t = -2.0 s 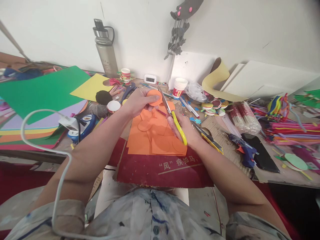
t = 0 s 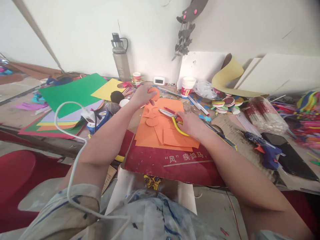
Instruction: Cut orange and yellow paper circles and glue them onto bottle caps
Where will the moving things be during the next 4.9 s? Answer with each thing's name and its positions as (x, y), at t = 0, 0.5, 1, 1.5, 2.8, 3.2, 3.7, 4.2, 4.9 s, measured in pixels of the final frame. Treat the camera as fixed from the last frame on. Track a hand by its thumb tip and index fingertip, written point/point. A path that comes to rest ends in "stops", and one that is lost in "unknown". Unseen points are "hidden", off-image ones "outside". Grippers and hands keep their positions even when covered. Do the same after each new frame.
orange paper circle: (154, 94) (157, 91) (159, 91) (176, 96) (170, 95) (172, 96) (170, 98) (166, 102) (173, 99)
orange paper circle: (152, 121) (152, 121) (164, 110) (177, 98) (170, 95) (172, 96) (171, 97) (176, 95) hidden
left hand: (158, 96)/(155, 96) (160, 95)/(159, 90) (159, 89)/(161, 90) (171, 95)/(175, 99) (168, 87)/(169, 95) (172, 91)/(170, 98) (172, 96)/(168, 99) (167, 100)/(163, 99) (172, 95)/(168, 102)
right hand: (177, 122)/(176, 117) (153, 122)/(157, 118) unknown

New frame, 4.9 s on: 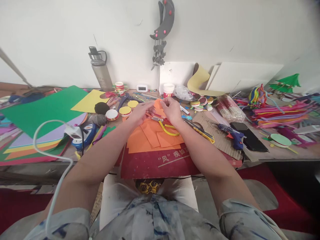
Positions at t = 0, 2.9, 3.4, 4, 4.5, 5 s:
orange paper circle: (158, 105) hidden hidden (147, 101) stops
blue hot glue gun: (235, 135) hidden (180, 99) (165, 103) (165, 102) (167, 101)
left hand: (156, 102)/(154, 108) (148, 109)/(145, 107) (151, 108)/(145, 104) (150, 106)/(150, 104) (149, 104)/(150, 102) (150, 103)/(150, 100)

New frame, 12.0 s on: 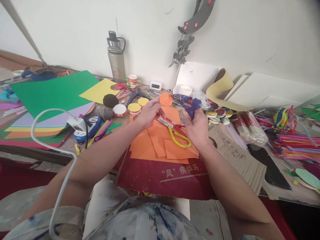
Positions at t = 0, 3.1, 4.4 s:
orange paper circle: (166, 100) (162, 95) (162, 95)
blue hot glue gun: (190, 105) (182, 107) (182, 107)
left hand: (166, 105)/(170, 100) (162, 101)/(163, 99) (162, 101)/(161, 99)
right hand: (183, 111)/(185, 104) (178, 114)/(180, 107) (178, 115)/(179, 108)

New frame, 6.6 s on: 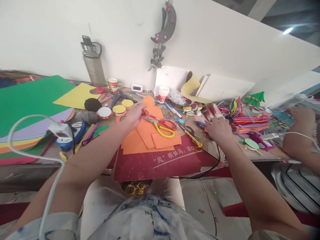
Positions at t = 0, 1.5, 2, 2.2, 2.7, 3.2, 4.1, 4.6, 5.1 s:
orange paper circle: (149, 101) (153, 108) (151, 108) (151, 107) (152, 108) (151, 109) (158, 110) (155, 110) (153, 105)
left hand: (148, 107)/(145, 105) (158, 107)/(148, 108) (155, 108)/(145, 107) (155, 108)/(145, 106) (157, 108)/(150, 104) (157, 101)/(152, 107) (164, 111)/(156, 114) (160, 110)/(153, 113) (157, 105)/(151, 106)
right hand: (201, 118)/(204, 122) (153, 105)/(157, 107) (153, 106)/(155, 107) (152, 105)/(155, 108) (153, 104)/(155, 108) (152, 105)/(155, 110) (159, 101)/(160, 110) (161, 99)/(156, 109) (161, 100)/(159, 104)

